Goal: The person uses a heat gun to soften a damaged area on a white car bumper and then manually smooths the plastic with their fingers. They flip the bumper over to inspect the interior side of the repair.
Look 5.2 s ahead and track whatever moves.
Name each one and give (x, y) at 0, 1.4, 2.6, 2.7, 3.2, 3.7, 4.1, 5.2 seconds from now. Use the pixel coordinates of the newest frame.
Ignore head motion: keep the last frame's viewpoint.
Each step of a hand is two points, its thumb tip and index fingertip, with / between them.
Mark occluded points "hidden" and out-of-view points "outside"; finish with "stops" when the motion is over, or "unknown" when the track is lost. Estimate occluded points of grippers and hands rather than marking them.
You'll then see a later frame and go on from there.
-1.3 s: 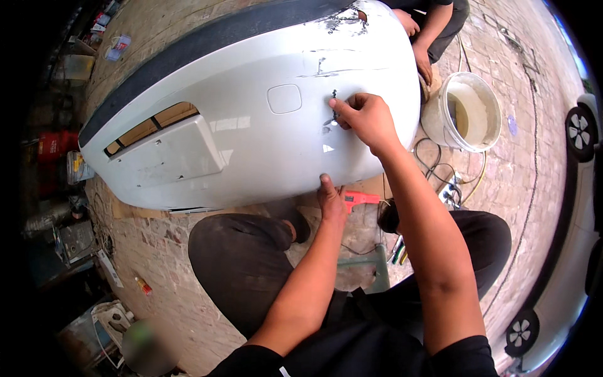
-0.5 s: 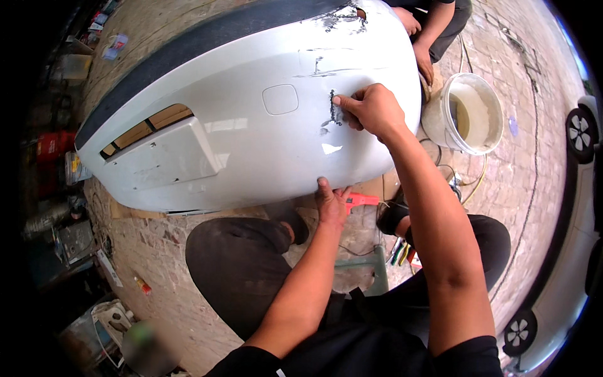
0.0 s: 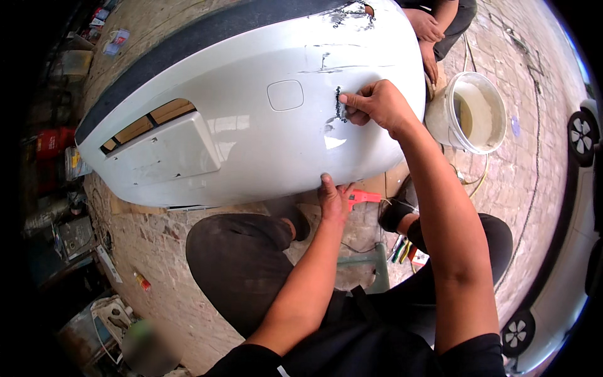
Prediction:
right hand: (339, 98)/(353, 112) (355, 83)/(370, 93) (342, 91)/(367, 100) (344, 94)/(363, 102) (333, 95)/(353, 114) (341, 99)/(355, 113) (346, 99)/(352, 108) (331, 96)/(352, 107)

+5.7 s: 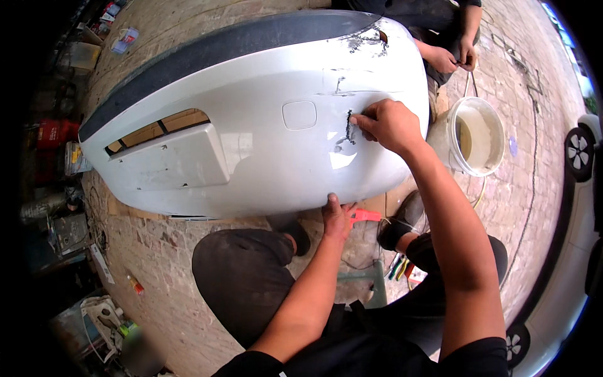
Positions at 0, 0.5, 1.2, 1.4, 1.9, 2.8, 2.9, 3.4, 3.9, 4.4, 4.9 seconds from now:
white car bumper: (269, 119) (270, 119) (271, 118) (273, 116) (269, 116) (256, 119) (255, 119) (251, 121) (240, 124) (227, 125) (224, 124)
left hand: (331, 196)/(339, 184) (331, 197)/(337, 185) (330, 197)/(339, 186) (331, 196)/(340, 185) (339, 195)/(349, 197) (220, 114)/(214, 119) (216, 110)/(213, 119) (217, 106)/(214, 125) (221, 103)/(213, 129) (222, 105)/(208, 133) (222, 104)/(215, 128)
right hand: (357, 122)/(369, 129) (356, 121)/(367, 132) (347, 118)/(359, 127) (352, 122)/(362, 128) (359, 118)/(359, 132) (356, 119)/(359, 133) (356, 119)/(360, 132) (359, 119)/(364, 129) (366, 116)/(372, 130) (370, 117)/(376, 131) (373, 118)/(378, 132)

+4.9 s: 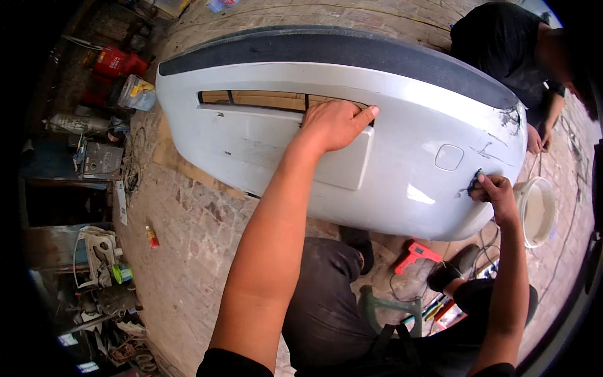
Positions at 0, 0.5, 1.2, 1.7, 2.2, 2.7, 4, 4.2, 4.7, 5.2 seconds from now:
white car bumper: (367, 130) (367, 129) (376, 132) (374, 132) (352, 130) (356, 128) (375, 132) (374, 132) (372, 133) (366, 133)
left hand: (378, 111)/(350, 129) (376, 111)/(347, 130) (371, 112)/(341, 134) (371, 111)/(343, 131) (377, 113)/(348, 132) (378, 112)/(349, 131) (351, 119)/(351, 113) (355, 132)/(356, 122) (354, 138)/(348, 118) (353, 141)/(351, 117)
right hand: (481, 175)/(477, 187) (474, 171)/(475, 187) (475, 175)/(474, 189) (477, 178)/(476, 189) (475, 171)/(479, 188) (476, 172)/(476, 187) (462, 287)/(466, 278) (453, 283)/(459, 272) (461, 283)/(465, 269) (459, 273)/(461, 260)

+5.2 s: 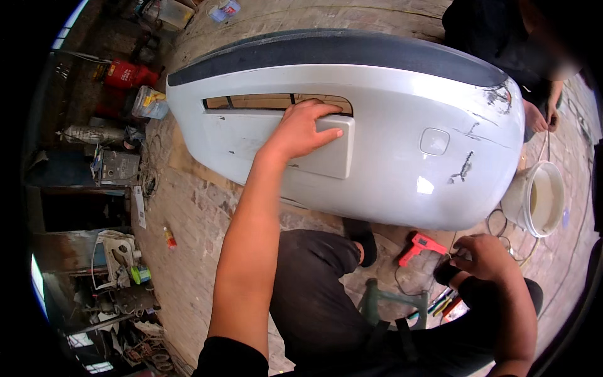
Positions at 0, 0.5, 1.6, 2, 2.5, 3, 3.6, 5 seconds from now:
white car bumper: (361, 126) (359, 123) (361, 120) (361, 120) (361, 120) (361, 120) (361, 120) (374, 121)
left hand: (338, 133)/(337, 111) (343, 133)/(349, 116) (299, 135)/(306, 128) (314, 260)/(339, 256) (324, 249)/(342, 248) (329, 227)/(340, 227) (441, 228)/(444, 185) (324, 100)/(316, 106)
right hand: (457, 262)/(460, 249) (448, 256)/(450, 242) (468, 269)/(471, 251) (470, 283)/(475, 261) (470, 275)/(476, 257) (470, 274)/(475, 253) (520, 260)/(523, 238) (479, 174)/(472, 195)

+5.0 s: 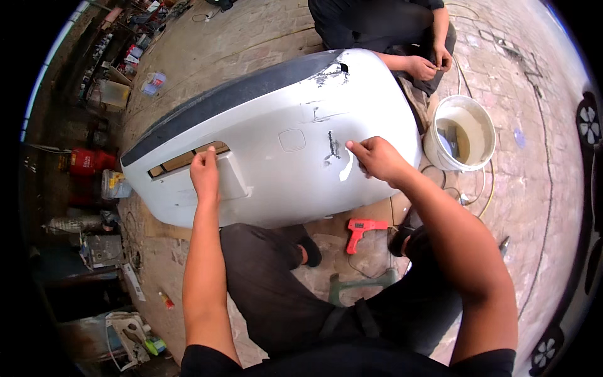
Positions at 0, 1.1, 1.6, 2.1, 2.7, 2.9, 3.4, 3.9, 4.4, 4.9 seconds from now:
left hand: (213, 147)/(214, 152) (249, 149)/(236, 154) (249, 149)/(230, 160) (249, 151)/(227, 163) (249, 152)/(228, 164) (249, 151)/(229, 161) (230, 138)/(222, 137) (361, 105)/(346, 68) (367, 95)/(354, 60) (343, 140)/(347, 103)
right hand: (351, 145)/(358, 165) (341, 133)/(341, 147) (333, 130)/(340, 148) (327, 130)/(335, 150) (339, 138)/(348, 154) (336, 138)/(348, 155) (344, 181)/(358, 173) (347, 223)/(358, 208) stops

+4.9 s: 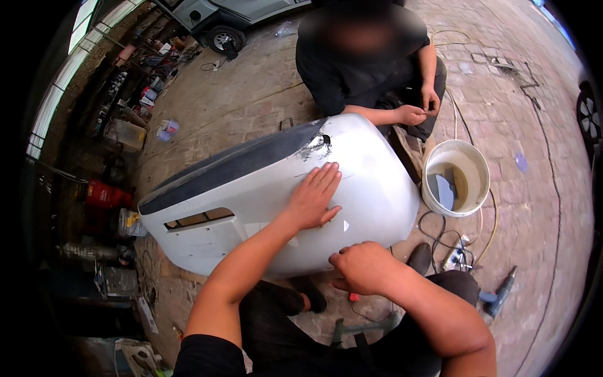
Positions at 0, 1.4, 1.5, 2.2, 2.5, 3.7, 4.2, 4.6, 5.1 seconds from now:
white car bumper: (280, 198) (279, 206) (283, 204) (273, 203) (245, 205) (319, 268) (322, 325) (320, 299) (324, 295)
left hand: (336, 203)/(336, 169) (182, 207)/(198, 210) (182, 205)/(199, 206) (179, 211)/(189, 204) (153, 230)/(163, 220) (167, 335)/(173, 328) outside outside/(366, 363) (394, 341)/(404, 300)
right hand: (335, 283)/(346, 268) (393, 158)/(399, 162) (398, 148)/(401, 156) (379, 99)/(384, 110) (372, 67)/(366, 80) (488, 367)/(483, 374) (503, 352)/(539, 312) (508, 351)/(540, 315) (509, 353)/(542, 315)

